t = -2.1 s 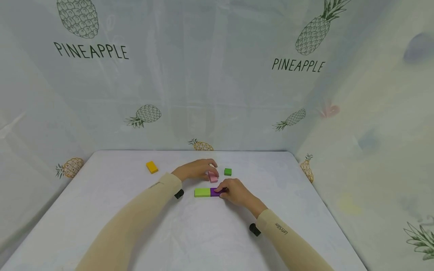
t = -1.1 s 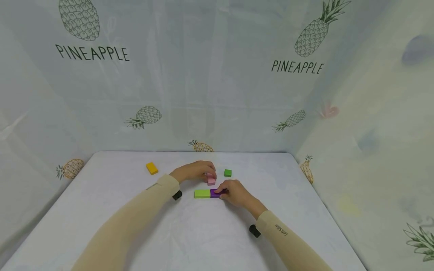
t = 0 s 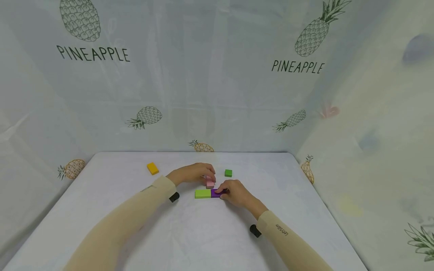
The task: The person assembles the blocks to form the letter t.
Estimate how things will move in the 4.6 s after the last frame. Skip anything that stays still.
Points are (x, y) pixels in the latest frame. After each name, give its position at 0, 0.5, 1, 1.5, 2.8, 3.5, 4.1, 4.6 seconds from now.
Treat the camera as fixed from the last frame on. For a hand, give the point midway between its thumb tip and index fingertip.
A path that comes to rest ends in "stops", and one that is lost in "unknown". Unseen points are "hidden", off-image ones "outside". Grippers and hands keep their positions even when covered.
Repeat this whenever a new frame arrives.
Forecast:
left hand: (212, 185) (211, 186) (211, 188) (211, 188) (212, 188) (212, 187) (212, 186) (203, 174)

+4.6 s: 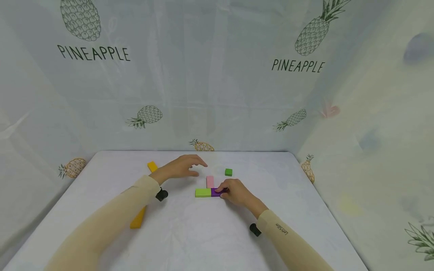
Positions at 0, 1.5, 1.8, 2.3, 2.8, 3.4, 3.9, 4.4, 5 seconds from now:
left hand: (203, 173) (149, 168) (147, 169) (140, 179) (138, 191) (138, 207) (135, 219) (135, 224) (134, 225)

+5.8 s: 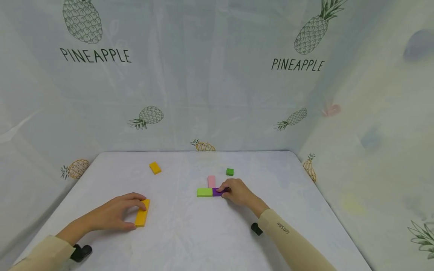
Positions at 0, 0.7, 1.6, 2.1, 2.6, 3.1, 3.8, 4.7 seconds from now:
long yellow block: (142, 212) (150, 208) (173, 205) (186, 204) (198, 204) (206, 207) (211, 210) (213, 209)
left hand: (139, 223) (146, 218) (170, 215) (184, 214) (197, 213) (207, 217) (211, 218) (214, 218)

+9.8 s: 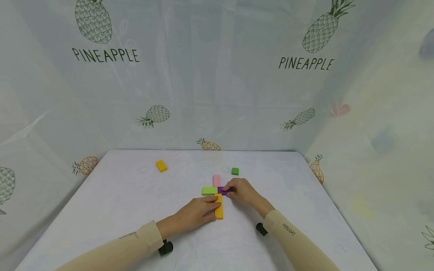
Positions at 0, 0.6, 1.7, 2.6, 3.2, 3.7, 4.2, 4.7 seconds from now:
right hand: (226, 194) (226, 195) (226, 194) (225, 195) (225, 195) (233, 180) (239, 173) (238, 174)

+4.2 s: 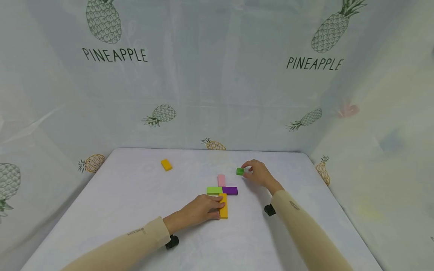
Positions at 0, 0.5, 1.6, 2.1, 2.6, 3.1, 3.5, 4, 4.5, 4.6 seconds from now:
small green square block: (240, 171) (240, 171) (241, 172) (247, 178) (250, 194) (248, 206) (244, 215) (238, 222) (234, 225) (234, 225)
right hand: (244, 173) (243, 174) (244, 175) (252, 181) (254, 198) (252, 212) (248, 220) (241, 227) (236, 230) (235, 231)

